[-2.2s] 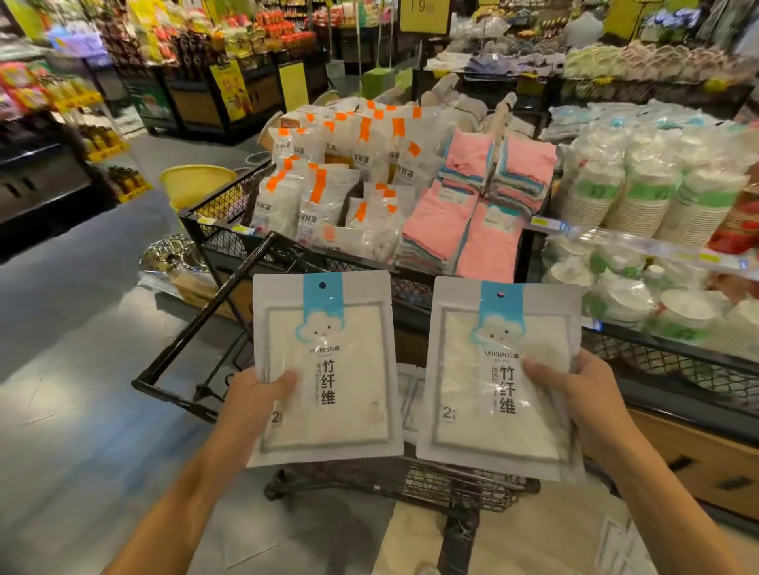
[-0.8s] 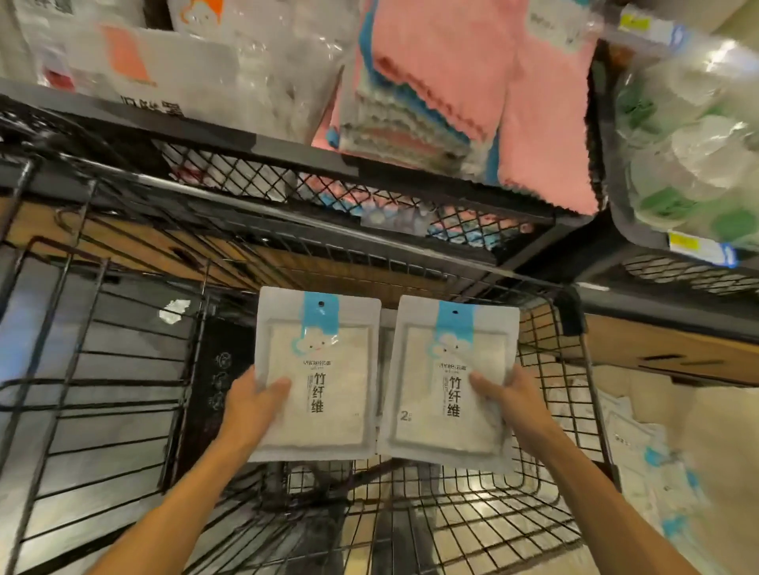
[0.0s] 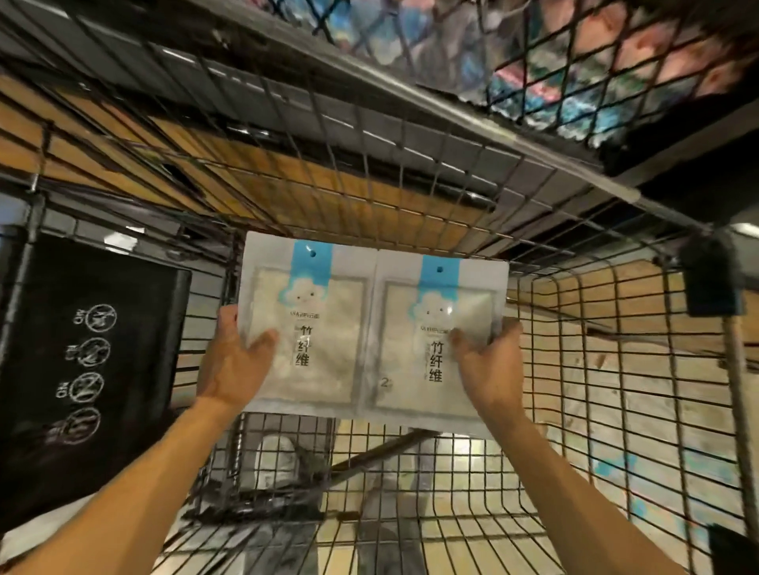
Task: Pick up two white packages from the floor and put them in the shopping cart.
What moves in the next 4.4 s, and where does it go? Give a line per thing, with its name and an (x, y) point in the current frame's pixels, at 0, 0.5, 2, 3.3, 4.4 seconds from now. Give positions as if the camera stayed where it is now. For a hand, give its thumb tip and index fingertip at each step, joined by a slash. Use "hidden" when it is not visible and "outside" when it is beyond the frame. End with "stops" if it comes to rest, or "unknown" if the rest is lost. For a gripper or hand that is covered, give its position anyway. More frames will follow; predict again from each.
white bamboo-fiber cloth package with blue tab: (306, 327) (310, 330) (396, 411) stops
white bamboo-fiber cloth package with blue tab: (435, 341) (432, 343) (440, 376) stops
left hand: (278, 328)/(251, 313) (285, 325)/(256, 284) unknown
right hand: (456, 335)/(486, 327) (452, 328)/(502, 303) unknown

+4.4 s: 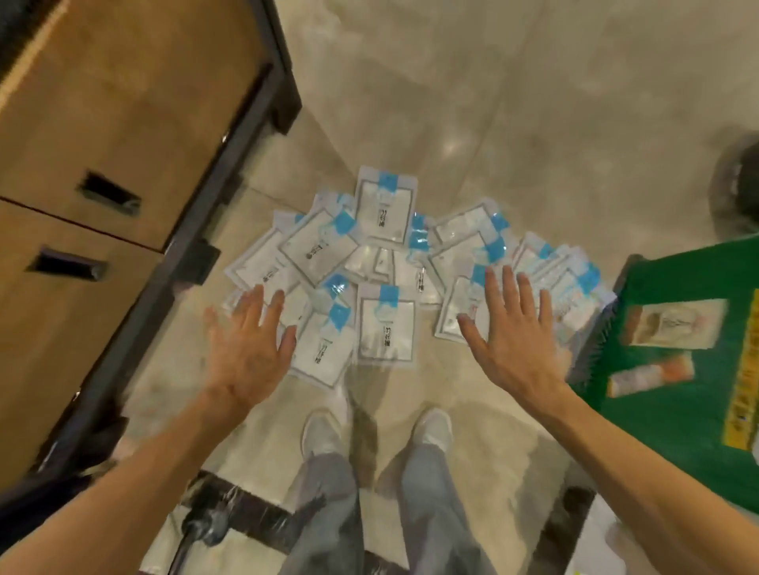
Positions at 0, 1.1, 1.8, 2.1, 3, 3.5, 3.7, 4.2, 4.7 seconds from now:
white bamboo-fiber cloth package with blue tab: (324, 344) (324, 341) (323, 312) (301, 300) hidden hidden hidden hidden hidden
white bamboo-fiber cloth package with blue tab: (387, 325) (386, 325) (399, 307) (405, 287) hidden hidden hidden hidden hidden
left hand: (293, 323)/(276, 285) (324, 337)/(298, 327) (312, 324)/(310, 310) (287, 309)/(280, 288) unknown
right hand: (463, 313)/(493, 270) (388, 333)/(414, 316) (406, 306)/(409, 300) (415, 283)/(419, 271) unknown

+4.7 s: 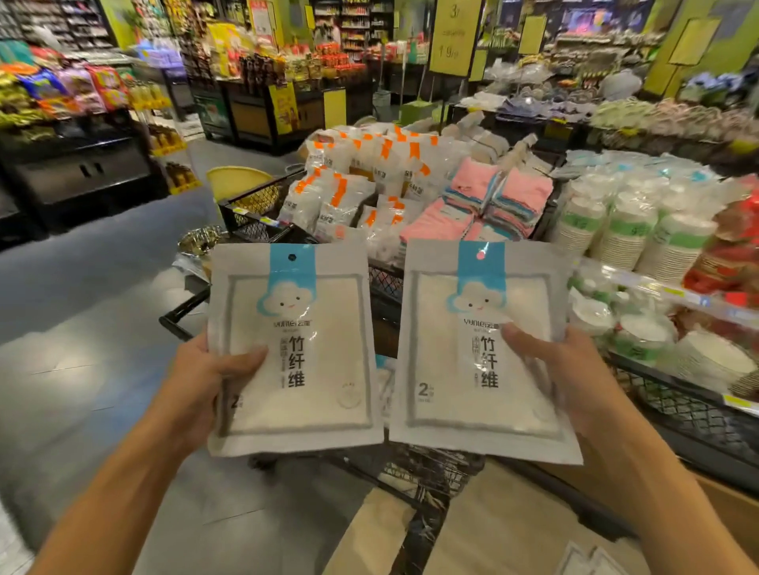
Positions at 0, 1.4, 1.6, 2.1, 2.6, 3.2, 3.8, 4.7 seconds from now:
white bamboo-fiber cloth package with blue tab: (294, 347) (332, 295) (345, 314) (360, 354) (363, 379) (367, 380) (365, 353) (365, 353)
white bamboo-fiber cloth package with blue tab: (485, 350) (393, 251) (394, 275) (402, 335) (401, 360) (400, 362) (403, 321) (403, 321)
left hand: (266, 357)/(264, 334) (318, 299)/(319, 294) (331, 316)/(333, 312) (349, 355)/(351, 349) (359, 373)/(352, 377) (357, 378)/(349, 361) (378, 324)/(372, 314) (450, 183)/(449, 178)
right hand: (505, 330)/(502, 319) (441, 306)/(445, 309) (434, 326)/(439, 331) (424, 372)/(428, 378) (421, 393)/(425, 394) (419, 392)/(443, 392) (421, 346)/(442, 339) (494, 198)/(529, 196)

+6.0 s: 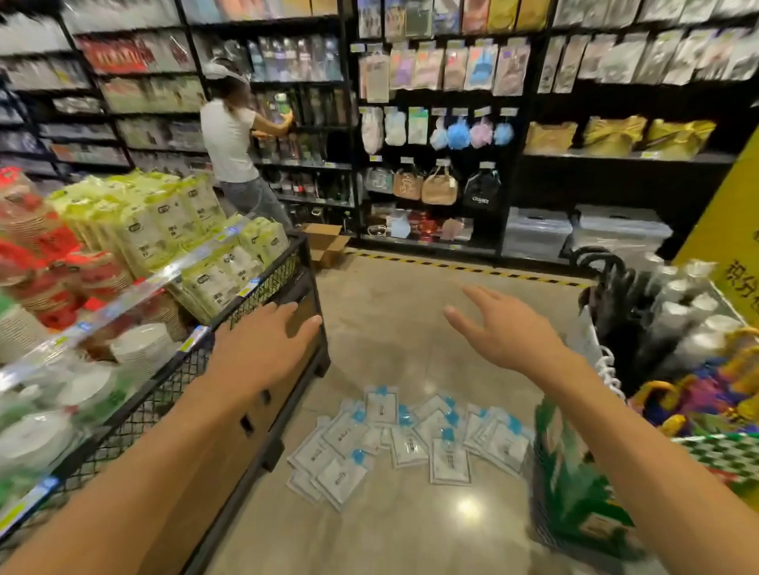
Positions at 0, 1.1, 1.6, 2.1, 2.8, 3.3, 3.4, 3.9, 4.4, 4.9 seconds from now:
white bamboo-fiber cloth package with blue tab: (434, 427) (434, 427) (434, 427) (434, 427) (434, 427) (443, 427) (442, 427) (418, 404) (404, 318) (336, 228)
white bamboo-fiber cloth package with blue tab: (449, 459) (449, 459) (449, 459) (449, 459) (449, 459) (453, 456) (455, 456) (456, 429) (458, 316) (404, 217)
left hand: (321, 313)/(297, 299) (447, 272)/(439, 262) (445, 295)/(435, 288) (436, 374)/(433, 366) (436, 426)/(430, 410) (438, 426)/(432, 424) (438, 426)/(432, 425) (417, 402)/(414, 400) (398, 317)/(397, 311) (333, 227)/(328, 224)
right hand: (445, 306)/(464, 281) (540, 296)/(563, 291) (532, 322)/(549, 323) (498, 397)/(515, 397) (454, 457)/(483, 459) (460, 458)/(470, 460) (461, 458)/(470, 459) (465, 434)/(466, 431) (467, 319)/(470, 321) (413, 220)/(416, 220)

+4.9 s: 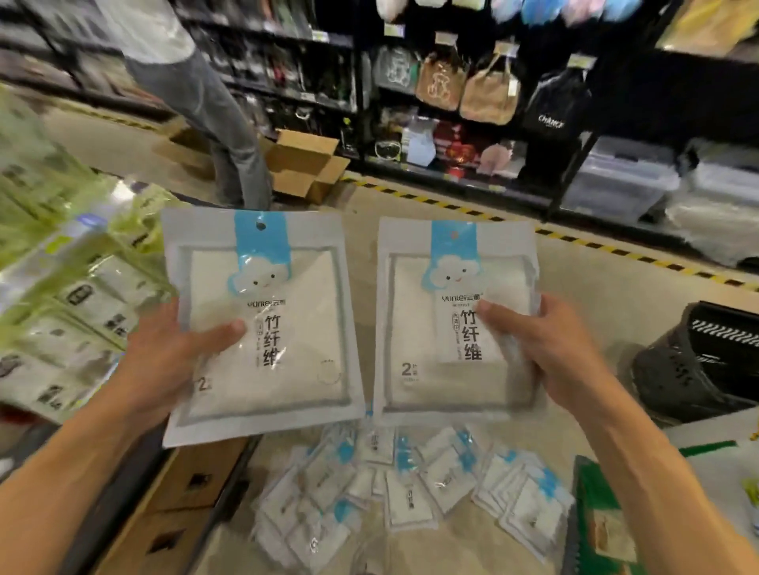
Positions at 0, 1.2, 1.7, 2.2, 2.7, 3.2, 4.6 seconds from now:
white bamboo-fiber cloth package with blue tab: (263, 324) hidden hidden hidden hidden hidden outside
white bamboo-fiber cloth package with blue tab: (459, 320) hidden hidden hidden hidden hidden outside

